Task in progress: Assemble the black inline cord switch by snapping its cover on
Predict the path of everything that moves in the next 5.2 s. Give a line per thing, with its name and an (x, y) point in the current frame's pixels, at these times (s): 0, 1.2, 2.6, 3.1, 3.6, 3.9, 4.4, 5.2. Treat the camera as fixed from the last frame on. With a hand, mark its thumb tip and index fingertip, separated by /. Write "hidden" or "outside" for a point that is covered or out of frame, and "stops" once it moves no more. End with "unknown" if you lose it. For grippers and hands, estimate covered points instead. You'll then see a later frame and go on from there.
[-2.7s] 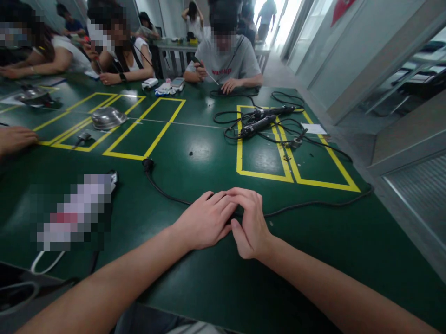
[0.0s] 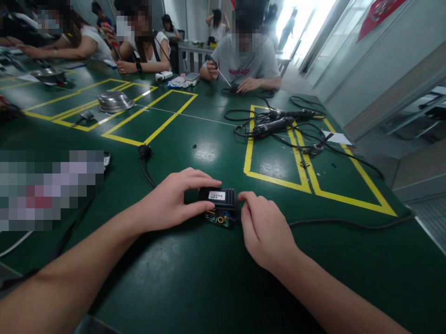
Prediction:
black switch cover with white label: (218, 197) (217, 213) (217, 197) (210, 185) (210, 185) (210, 185) (216, 188) (218, 214)
left hand: (214, 204)/(222, 187) (214, 223)/(224, 213) (217, 206)/(218, 193) (208, 199)/(196, 208) (204, 195)/(190, 212) (204, 201)/(194, 207) (212, 197)/(216, 178) (212, 222)/(221, 210)
right hand: (244, 205)/(235, 204) (235, 209)/(239, 218) (242, 208)/(237, 221) (242, 216)/(246, 228) (245, 214)/(249, 230) (242, 215)/(244, 226) (246, 215)/(240, 219) (230, 225)/(226, 210)

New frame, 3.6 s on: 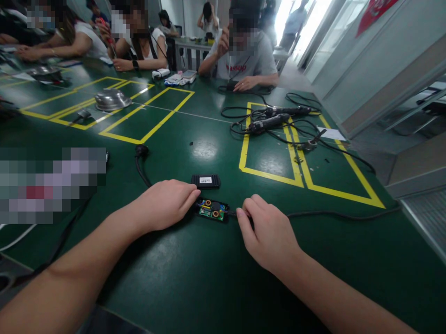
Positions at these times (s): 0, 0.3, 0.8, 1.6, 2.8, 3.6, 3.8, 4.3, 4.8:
black switch cover with white label: (206, 181) (206, 181) (211, 184) (213, 209) (203, 180) stops
left hand: (199, 191)/(187, 207) (200, 197)/(191, 203) (207, 192)/(212, 175) (207, 217)/(217, 206) (196, 208)/(194, 208) (194, 204)/(200, 206) (194, 203)/(197, 204) (192, 206)/(194, 206) (195, 206)/(194, 212)
right hand: (239, 208)/(243, 224) (237, 210)/(238, 220) (240, 209)/(235, 213) (225, 219)/(221, 205) (233, 217)/(226, 219) (237, 216)/(227, 214) (240, 215)/(228, 214) (238, 216)/(227, 215) (235, 215)/(227, 219)

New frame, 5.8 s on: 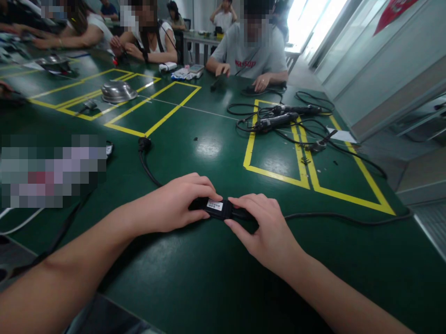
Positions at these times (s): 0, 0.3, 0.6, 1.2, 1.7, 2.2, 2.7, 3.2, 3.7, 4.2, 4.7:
black switch cover with white label: (216, 207) (217, 207) (217, 188) (213, 185) (213, 185) (213, 185) (213, 186) (218, 204) (217, 205) (218, 197) (207, 175)
left hand: (207, 213)/(219, 208) (207, 214)/(219, 208) (210, 197)/(209, 186) (193, 205)/(194, 205) (196, 199)/(200, 202) (194, 201)/(199, 204) (204, 185)/(212, 183) (207, 205)/(219, 196) (205, 209)/(215, 201) (210, 205)/(216, 190) (201, 186)/(195, 186)
right hand: (230, 217)/(227, 205) (230, 217)/(226, 204) (233, 216)/(233, 205) (236, 213)/(228, 214) (240, 212)/(231, 212) (239, 213)/(231, 217) (239, 214)/(231, 212) (238, 219)/(234, 193) (230, 216)/(227, 202) (231, 215)/(232, 191) (238, 213)/(233, 212)

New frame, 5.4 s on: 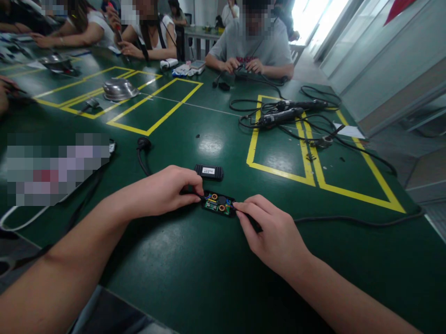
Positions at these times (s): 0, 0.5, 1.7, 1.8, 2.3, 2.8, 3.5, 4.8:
black switch cover with white label: (209, 172) (209, 172) (209, 172) (209, 172) (209, 172) (210, 172) (221, 202) (209, 176)
left hand: (199, 200)/(198, 203) (198, 197)/(198, 200) (198, 199)/(200, 202) (198, 200)/(199, 203) (197, 199)/(198, 205) (206, 182)/(211, 182) (211, 207)/(225, 197) (203, 206)/(202, 203)
right hand: (240, 211)/(230, 211) (241, 210)/(230, 208) (241, 211)/(233, 214) (241, 212)/(234, 215) (240, 210)/(235, 218) (245, 206)/(239, 209) (245, 213)/(242, 197) (242, 211)/(237, 212)

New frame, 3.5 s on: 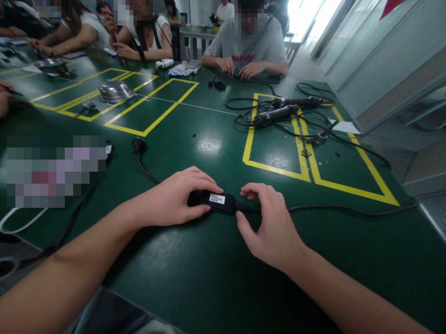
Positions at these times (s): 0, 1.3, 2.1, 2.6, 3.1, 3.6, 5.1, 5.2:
black switch cover with white label: (218, 200) (206, 175) (206, 175) (206, 175) (209, 178) (218, 202) (201, 172) (201, 172)
left hand: (208, 206)/(222, 196) (201, 205)/(200, 201) (200, 201)/(198, 204) (203, 195)/(202, 201) (206, 185)/(215, 177) (212, 208)/(225, 198) (205, 200)/(201, 201) (204, 199)/(202, 199)
right hand: (242, 210)/(239, 195) (240, 209)/(234, 209) (241, 208)/(235, 210) (240, 207)/(236, 213) (239, 205)/(236, 210) (229, 210)/(227, 200) (239, 208)/(234, 210) (240, 208)/(235, 208)

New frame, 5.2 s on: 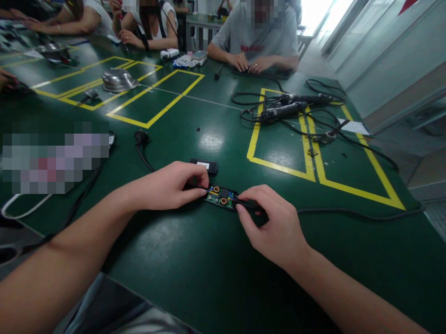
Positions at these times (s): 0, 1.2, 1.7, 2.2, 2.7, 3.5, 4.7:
black switch cover with white label: (204, 166) (204, 166) (204, 166) (204, 166) (204, 166) (207, 168) (223, 196)
left hand: (206, 193)/(203, 194) (200, 193)/(200, 193) (200, 193)/(200, 197) (199, 192)/(201, 195) (200, 192)/(203, 196) (207, 176)/(212, 165) (218, 205)/(226, 194)
right hand: (242, 204)/(237, 204) (245, 201)/(239, 203) (244, 200)/(240, 205) (243, 201)/(239, 207) (242, 201)/(240, 208) (241, 200)/(237, 205) (233, 204)/(231, 192)

